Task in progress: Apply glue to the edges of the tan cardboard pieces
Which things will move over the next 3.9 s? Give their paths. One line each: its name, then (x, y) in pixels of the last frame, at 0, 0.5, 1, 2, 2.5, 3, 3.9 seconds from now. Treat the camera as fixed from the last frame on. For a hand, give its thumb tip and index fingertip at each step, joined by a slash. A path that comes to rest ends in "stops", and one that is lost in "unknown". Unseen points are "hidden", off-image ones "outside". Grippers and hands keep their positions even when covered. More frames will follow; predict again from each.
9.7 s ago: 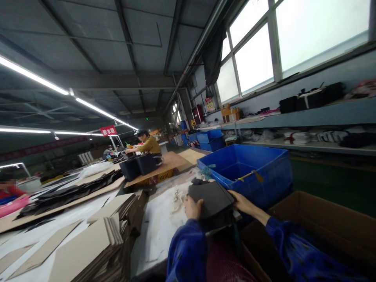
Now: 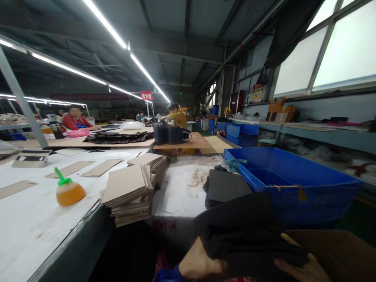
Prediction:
bundle of black fabric pieces: (247, 233) (235, 260) (239, 263) (233, 266) (237, 266) (239, 259) (246, 253)
left hand: (225, 269)/(222, 235) outside/(209, 239) (221, 281)/(214, 246) outside/(219, 248) outside/(217, 249) (225, 259)/(220, 243) unknown
right hand: (279, 258)/(268, 233) (268, 248)/(253, 251) (262, 258)/(254, 252) (241, 256)/(228, 240) (239, 240)/(238, 242) (261, 239)/(246, 236) (278, 232)/(260, 229)

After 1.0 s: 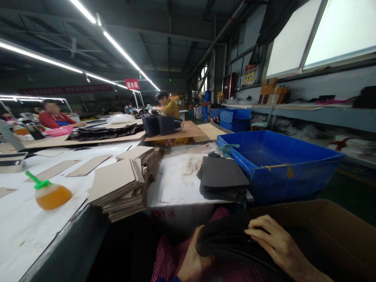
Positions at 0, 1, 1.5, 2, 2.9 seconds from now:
bundle of black fabric pieces: (232, 241) (227, 243) (231, 243) (233, 236) (239, 231)
left hand: (216, 258)/(209, 228) (221, 267)/(214, 230) (215, 261)/(212, 230) (220, 238)/(215, 224) unknown
right hand: (254, 234)/(246, 230) (235, 233)/(223, 221) (232, 220)/(231, 222) (253, 217)/(239, 215) (268, 209)/(252, 208)

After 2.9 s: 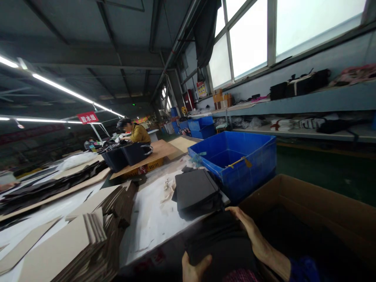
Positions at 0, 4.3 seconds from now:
bundle of black fabric pieces: (220, 245) (178, 205)
right hand: (236, 209)/(227, 213) (278, 252)/(284, 249)

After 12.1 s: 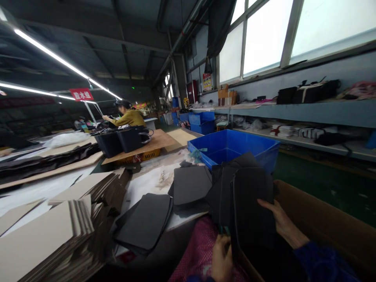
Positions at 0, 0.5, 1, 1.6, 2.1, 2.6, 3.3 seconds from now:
bundle of black fabric pieces: (244, 208) (217, 222) (211, 258) (217, 266) (204, 263) (221, 261) (216, 259)
left hand: (237, 243)/(236, 238) (204, 251)/(165, 217) outside/(186, 260) outside/(192, 251) (186, 273)/(182, 260) outside/(198, 255) outside/(207, 246)
right hand: (256, 199)/(254, 196) (237, 228)/(237, 220) (241, 269)/(224, 240) (229, 225)/(222, 224) unknown

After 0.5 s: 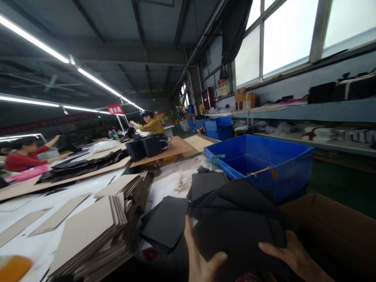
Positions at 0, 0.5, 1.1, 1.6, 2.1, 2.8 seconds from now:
bundle of black fabric pieces: (238, 229) (232, 267) (239, 276) (225, 272) (243, 273) (238, 268)
left hand: (224, 254)/(186, 217) outside/(206, 264) outside/(212, 256) (207, 277)/(202, 264) outside/(219, 262) outside/(227, 253)
right hand: (260, 239)/(260, 231) outside/(246, 251) (252, 235)/(244, 234) unknown

